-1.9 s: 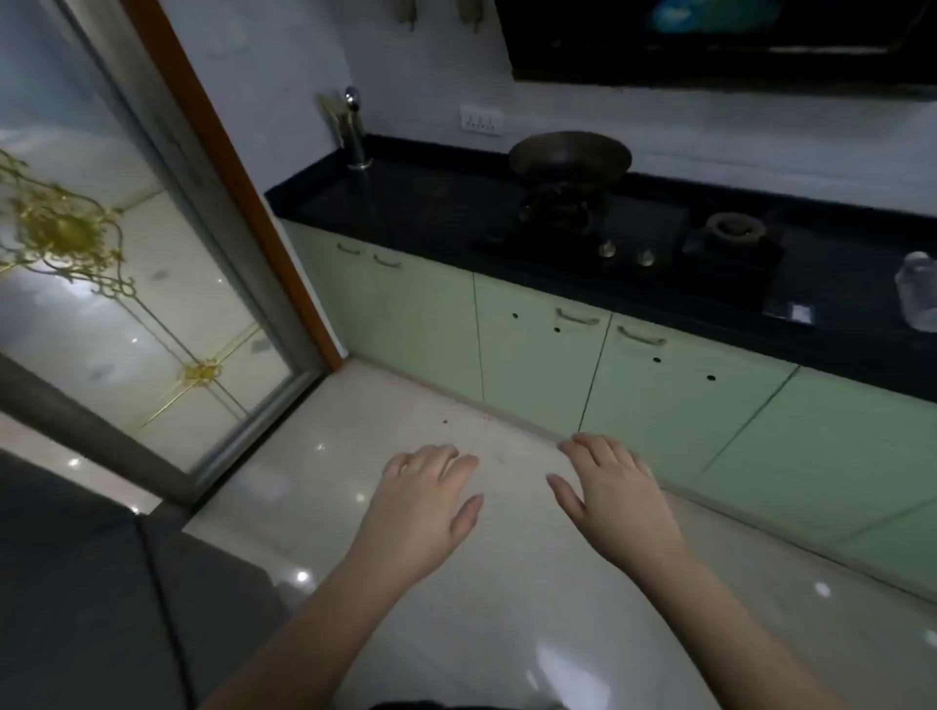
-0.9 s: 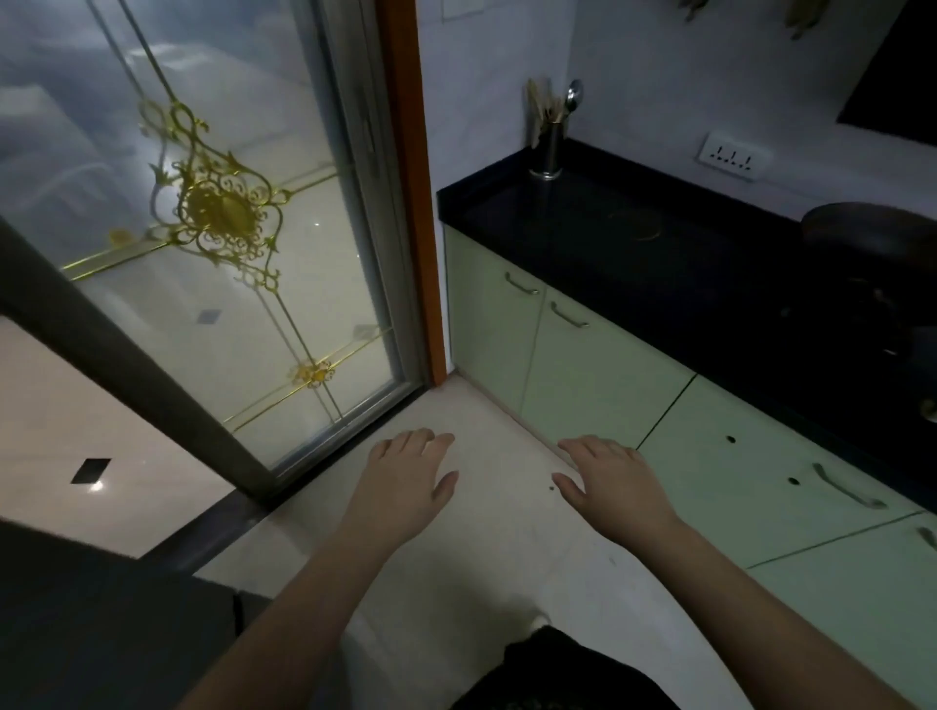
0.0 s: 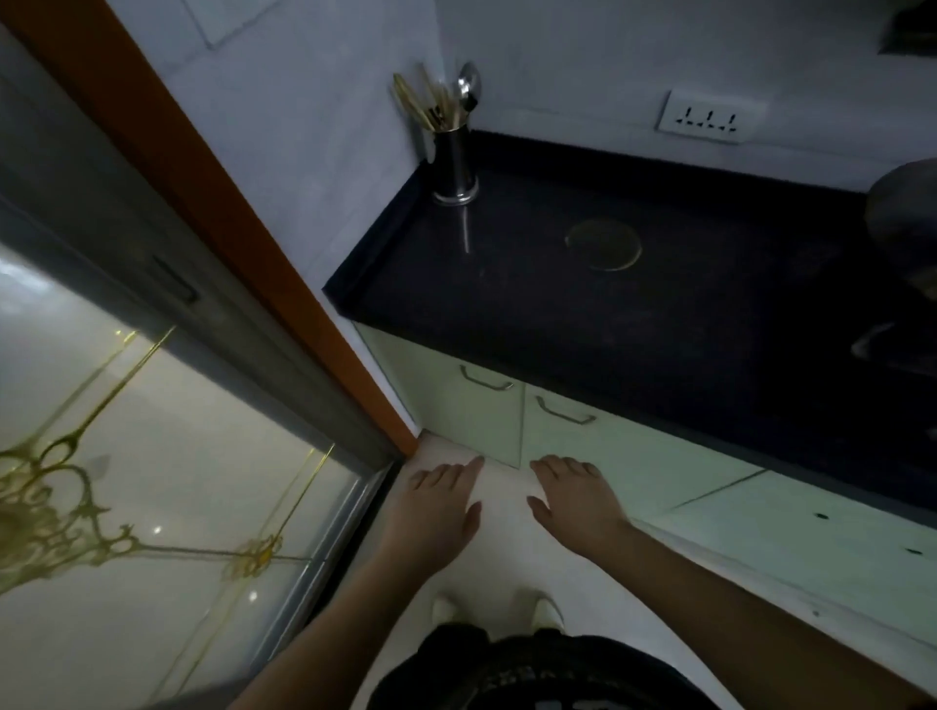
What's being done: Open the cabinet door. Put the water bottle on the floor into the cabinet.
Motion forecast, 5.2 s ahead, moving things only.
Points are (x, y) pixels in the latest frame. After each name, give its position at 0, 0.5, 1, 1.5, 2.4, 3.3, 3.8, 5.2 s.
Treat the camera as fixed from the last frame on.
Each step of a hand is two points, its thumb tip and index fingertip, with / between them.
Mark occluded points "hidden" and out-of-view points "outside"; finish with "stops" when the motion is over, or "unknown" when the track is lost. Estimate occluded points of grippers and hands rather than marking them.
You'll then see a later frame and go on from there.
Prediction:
light green cabinet door: (457, 398) (457, 398) (457, 398) (439, 403) (386, 429) (315, 437) (287, 433) hidden
light green cabinet door: (622, 454) (622, 454) (622, 454) (637, 486) (683, 590) (708, 571) stops
left hand: (480, 500)/(476, 456) (469, 441)/(494, 407) (482, 421)/(495, 383) (460, 461)/(467, 429) (392, 500)/(384, 451) (280, 515)/(292, 485) (310, 483)/(320, 473) outside
right hand: (528, 493)/(531, 459) (516, 435)/(541, 406) (523, 425)/(552, 401) (516, 485)/(544, 483) outside/(698, 685) (475, 615)/(496, 595) (451, 612)/(476, 600) outside

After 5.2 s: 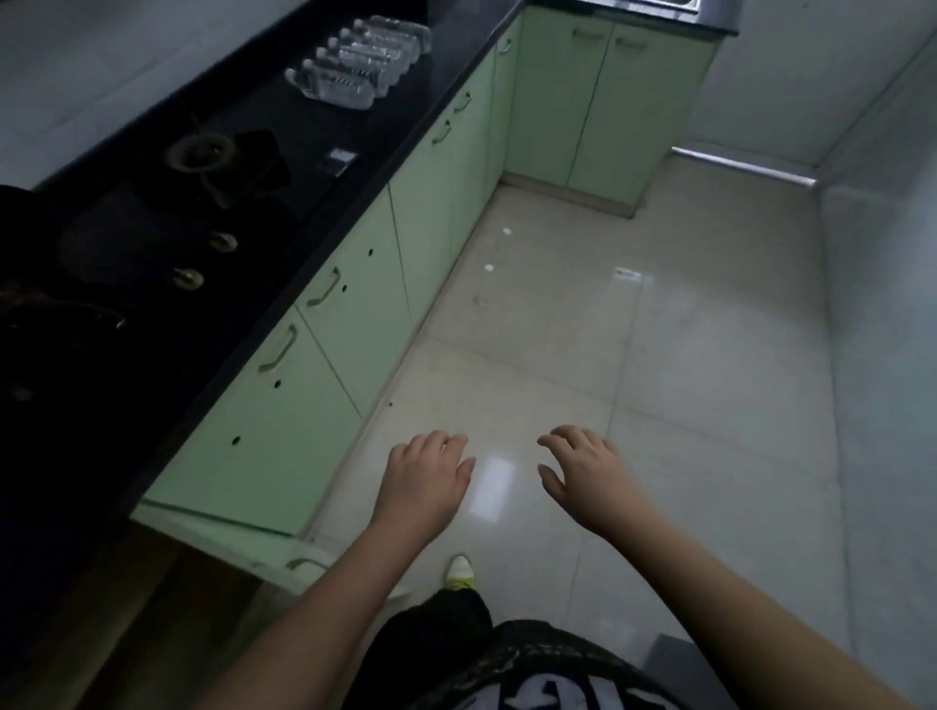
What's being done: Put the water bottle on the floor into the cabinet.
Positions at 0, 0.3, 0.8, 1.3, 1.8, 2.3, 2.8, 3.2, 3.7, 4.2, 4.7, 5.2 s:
clear water bottle with white cap: (485, 285) (485, 285) (485, 285) (485, 285) (485, 285) (485, 285) (485, 285) (485, 285) (485, 285) (484, 290) (507, 270) (558, 151)
clear water bottle with white cap: (502, 246) (502, 246) (502, 246) (502, 246) (502, 246) (502, 246) (502, 246) (502, 246) (502, 246) (500, 251) (517, 245) (565, 139)
left hand: (467, 460)/(457, 442) (533, 376)/(526, 360) (615, 280)/(608, 271) (607, 213)/(596, 213) (549, 162)/(542, 161) (540, 157)/(527, 159) (547, 179)/(532, 182) (527, 254)/(514, 255) (508, 286)/(489, 300) (494, 285)/(477, 294) (514, 265)/(504, 274) (560, 148)/(551, 150)
right hand: (540, 462)/(539, 436) (607, 377)/(610, 364) (680, 292)/(679, 284) (660, 209)/(653, 207) (601, 138)/(594, 137) (574, 125)/(562, 129) (575, 152)/(559, 157) (539, 214)/(525, 205) (515, 255)/(508, 242) (502, 264)/(497, 252) (520, 256)/(517, 249) (570, 142)/(560, 155)

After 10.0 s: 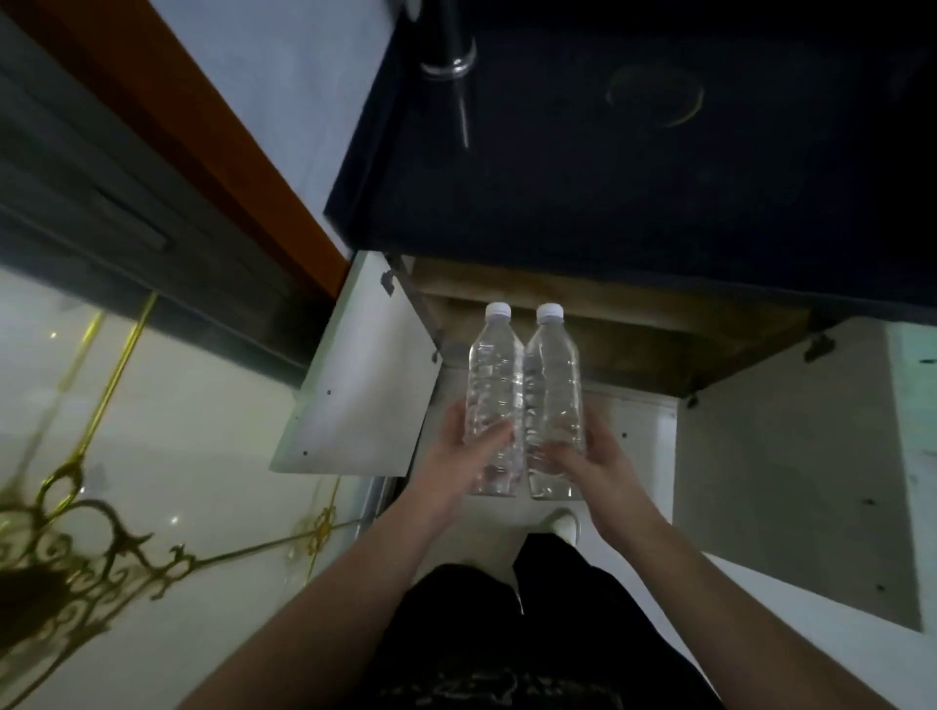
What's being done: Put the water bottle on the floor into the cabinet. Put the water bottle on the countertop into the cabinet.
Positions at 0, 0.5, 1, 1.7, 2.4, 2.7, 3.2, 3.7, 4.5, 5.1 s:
clear water bottle with white cap: (495, 400) (484, 348) (489, 318) (493, 290) (501, 282) (505, 270) (508, 255) (509, 246) hidden hidden
clear water bottle with white cap: (552, 403) (524, 352) (520, 324) (522, 293) (528, 285) (532, 270) (535, 258) (534, 251) hidden hidden
left hand: (514, 423)/(491, 401) (494, 362)/(485, 345) (499, 329)/(490, 315) (504, 308)/(494, 290) (505, 324)/(490, 289) (498, 306)/(495, 276) (500, 287)/(497, 264) (502, 284)/(499, 253) (499, 411)/(504, 379) (584, 535)/(617, 486)
right hand: (541, 446)/(556, 398) (508, 376)/(532, 348) (507, 342)/(536, 328) (517, 301)/(533, 291) (513, 320)/(536, 295) (529, 306)/(539, 279) (541, 299)/(541, 274) (542, 293)/(542, 262) (577, 433)/(587, 406) (672, 658)/(726, 639)

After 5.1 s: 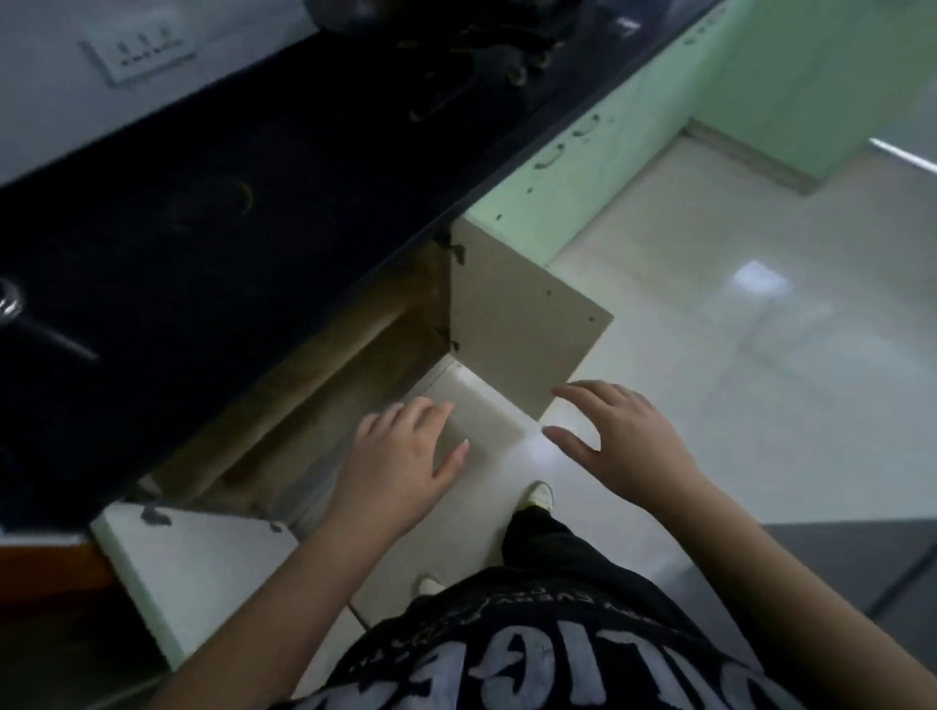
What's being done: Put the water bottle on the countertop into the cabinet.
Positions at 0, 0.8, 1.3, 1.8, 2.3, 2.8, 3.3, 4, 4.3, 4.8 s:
left hand: (462, 439)/(448, 402) (799, 338)/(784, 301) (840, 236)/(822, 237) outside outside (834, 11)/(822, 13) outside outside outside outside
right hand: (550, 429)/(557, 397) (833, 368)/(834, 344) (876, 286)/(868, 287) outside outside (889, 28)/(888, 24) outside outside outside outside

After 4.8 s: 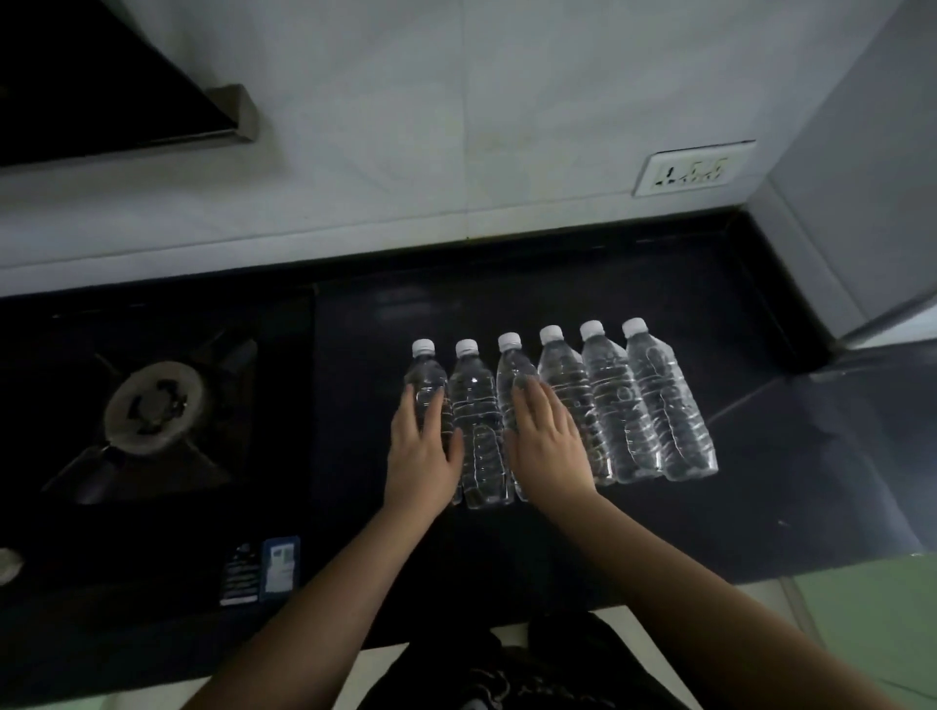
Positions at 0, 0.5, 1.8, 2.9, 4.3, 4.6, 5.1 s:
clear water bottle with white cap: (426, 410) (429, 429) (417, 630) outside hidden hidden hidden
clear water bottle with white cap: (521, 403) (524, 419) (589, 632) outside hidden hidden outside
left hand: (461, 432)/(440, 388) (456, 457)/(432, 405) (448, 695)/(416, 647) unknown
right hand: (509, 425)/(523, 380) (513, 451)/(522, 398) outside/(620, 616) outside unknown

